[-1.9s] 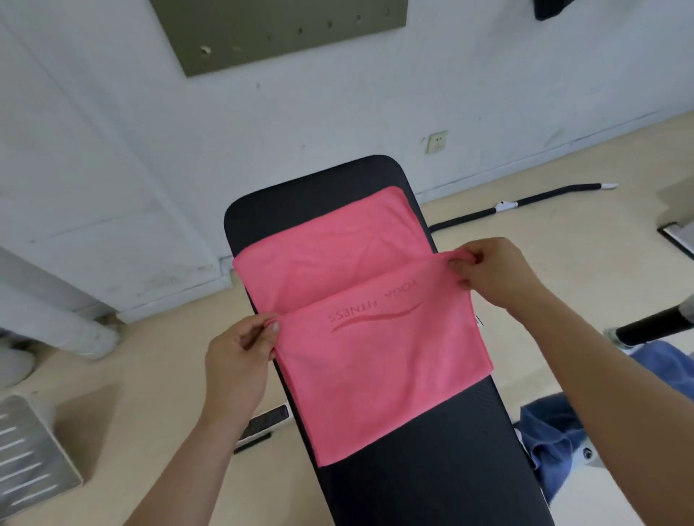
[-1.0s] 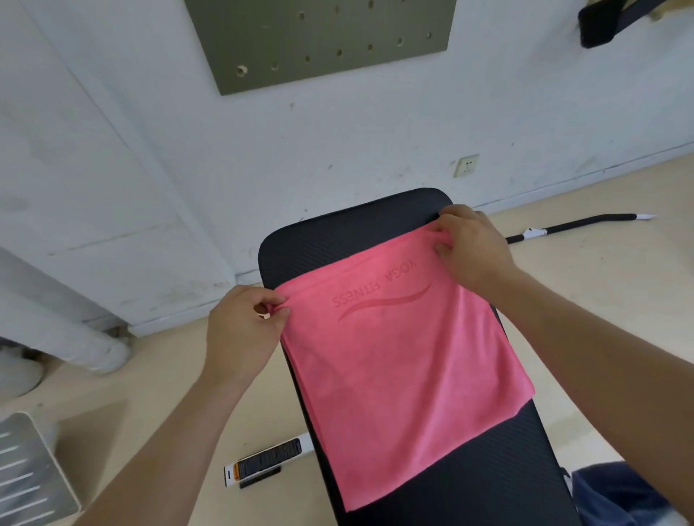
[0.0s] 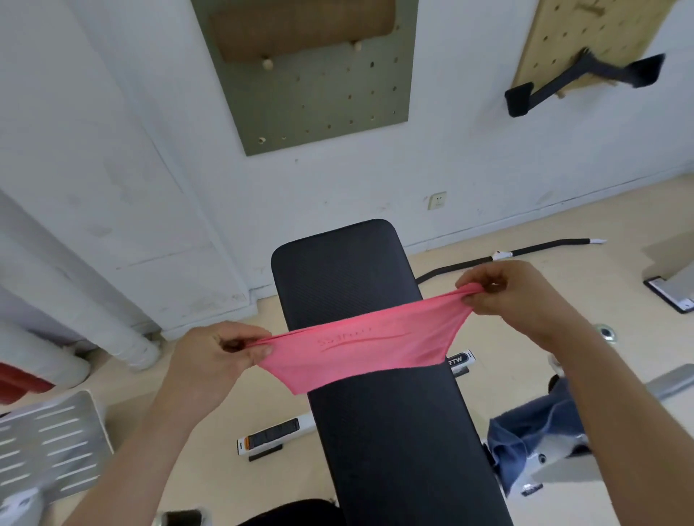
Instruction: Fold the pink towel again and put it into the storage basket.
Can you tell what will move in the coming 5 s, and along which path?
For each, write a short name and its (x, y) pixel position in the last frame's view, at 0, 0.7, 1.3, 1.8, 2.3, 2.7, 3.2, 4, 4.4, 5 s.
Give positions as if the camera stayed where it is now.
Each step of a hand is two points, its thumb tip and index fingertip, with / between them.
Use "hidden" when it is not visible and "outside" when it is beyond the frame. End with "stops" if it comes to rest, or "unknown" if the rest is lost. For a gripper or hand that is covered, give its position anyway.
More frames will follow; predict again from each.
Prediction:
pink towel: (367, 345) (401, 454) (362, 354) (358, 339) (351, 334) (352, 334) (352, 334) (360, 354) (365, 346) (357, 341)
left hand: (272, 348)/(276, 333) (303, 407)/(308, 401) (288, 310)/(288, 308) (340, 368)/(344, 309) (328, 397)/(340, 369) (341, 434)/(341, 412) (339, 415)/(339, 407) (330, 421)/(348, 412) (308, 344)/(314, 338) (294, 334)/(297, 331)
right hand: (467, 302)/(456, 289) (475, 354)/(469, 356) (406, 277)/(408, 280) (390, 279)/(392, 255) (363, 365)/(369, 318) (385, 407)/(385, 389) (409, 392)/(406, 387) (445, 384)/(438, 384) (419, 319)/(416, 318) (391, 286)/(397, 285)

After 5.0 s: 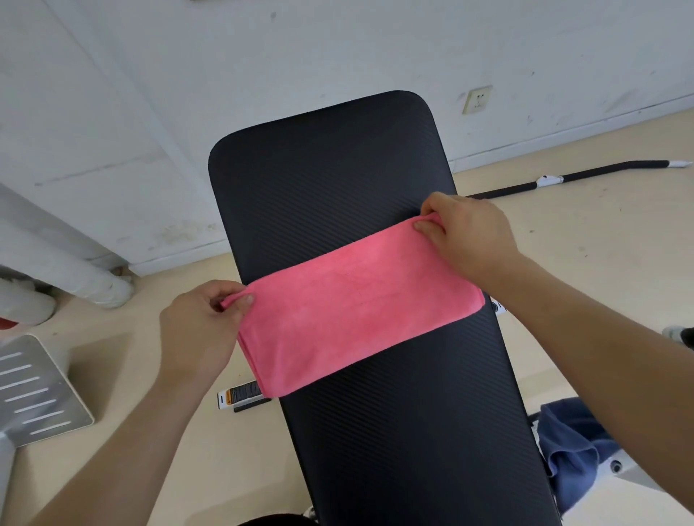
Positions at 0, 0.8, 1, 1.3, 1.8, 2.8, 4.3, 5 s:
pink towel: (356, 306) (349, 281) (380, 203) (370, 301) (339, 308) (338, 297) (337, 380) (328, 358)
left hand: (249, 293)/(253, 288) (233, 288)/(244, 278) (211, 230)/(225, 203) (268, 256)/(288, 243) (288, 288)/(301, 255) (358, 430)/(358, 419) (323, 392)/(320, 396) (283, 324)/(276, 319)
right hand: (419, 214)/(429, 212) (458, 224)/(435, 212) (541, 230)/(526, 221) (437, 422)/(422, 407) (377, 389)/(362, 350) (399, 440)/(388, 390) (376, 374)/(373, 370) (349, 295)/(363, 297)

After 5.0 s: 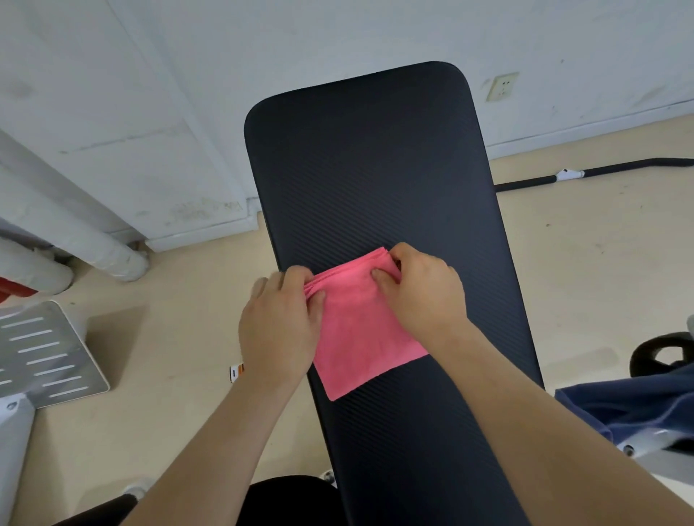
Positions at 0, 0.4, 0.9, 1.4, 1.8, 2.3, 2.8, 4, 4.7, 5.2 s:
pink towel: (356, 323) (365, 317) (350, 316) (357, 310) (355, 350) (358, 356) (362, 346) (355, 366) hidden hidden
left hand: (313, 288)/(307, 283) (373, 336)/(351, 278) (343, 345)/(341, 305) (353, 372)/(357, 353) (356, 406)/(364, 397) (339, 381)/(340, 359) (331, 332)/(323, 329) (344, 381)/(360, 367) unknown
right hand: (378, 263)/(392, 267) (385, 267)/(386, 239) (367, 343)/(364, 287) (404, 279)/(383, 259) (397, 407)/(378, 385) (389, 363)/(377, 346) (384, 322)/(382, 317) (442, 379)/(423, 316) unknown

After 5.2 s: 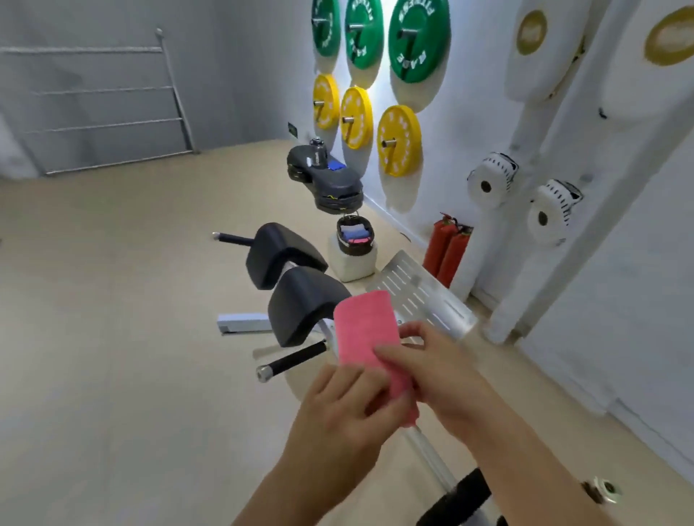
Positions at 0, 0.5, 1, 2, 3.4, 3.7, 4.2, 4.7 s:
pink towel: (371, 342) (244, 311) (136, 313) (178, 182) (316, 184) (342, 219) (351, 252) (355, 253)
left hand: (394, 387)/(408, 395) (251, 291)/(197, 237) (84, 259)/(81, 247) (131, 142)/(143, 133) (299, 148)/(308, 147) (334, 187)/(344, 184) (341, 224)/(354, 224) (345, 230)/(359, 229)
right hand: (378, 344)/(387, 333) (253, 293)/(223, 267) (95, 276)/(89, 279) (130, 130)/(135, 135) (304, 149)/(303, 146) (337, 190)/(339, 190) (355, 225)/(353, 228) (358, 226)/(358, 228)

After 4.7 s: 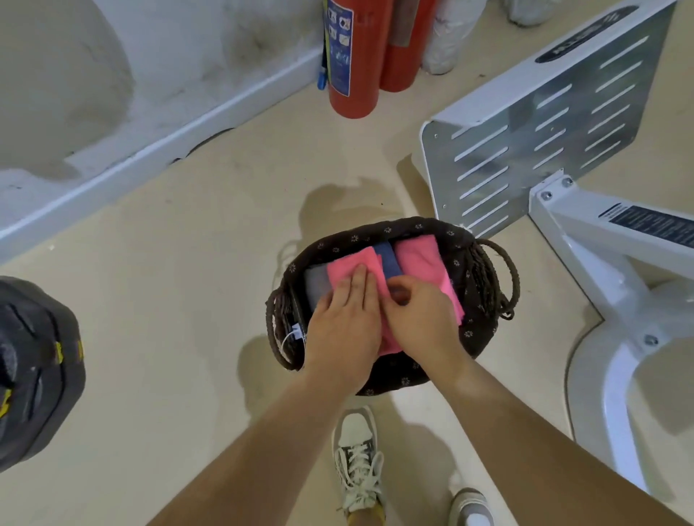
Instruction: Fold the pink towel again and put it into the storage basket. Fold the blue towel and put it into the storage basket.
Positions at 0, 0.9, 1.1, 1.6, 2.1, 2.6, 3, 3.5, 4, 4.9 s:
pink towel: (367, 293) (362, 295) (366, 294) (348, 293) stops
left hand: (375, 343)/(360, 281) (378, 330)/(374, 279) (395, 318)/(399, 289) unknown
right hand: (382, 288)/(380, 284) (433, 331)/(414, 326) (508, 351)/(480, 346) unknown

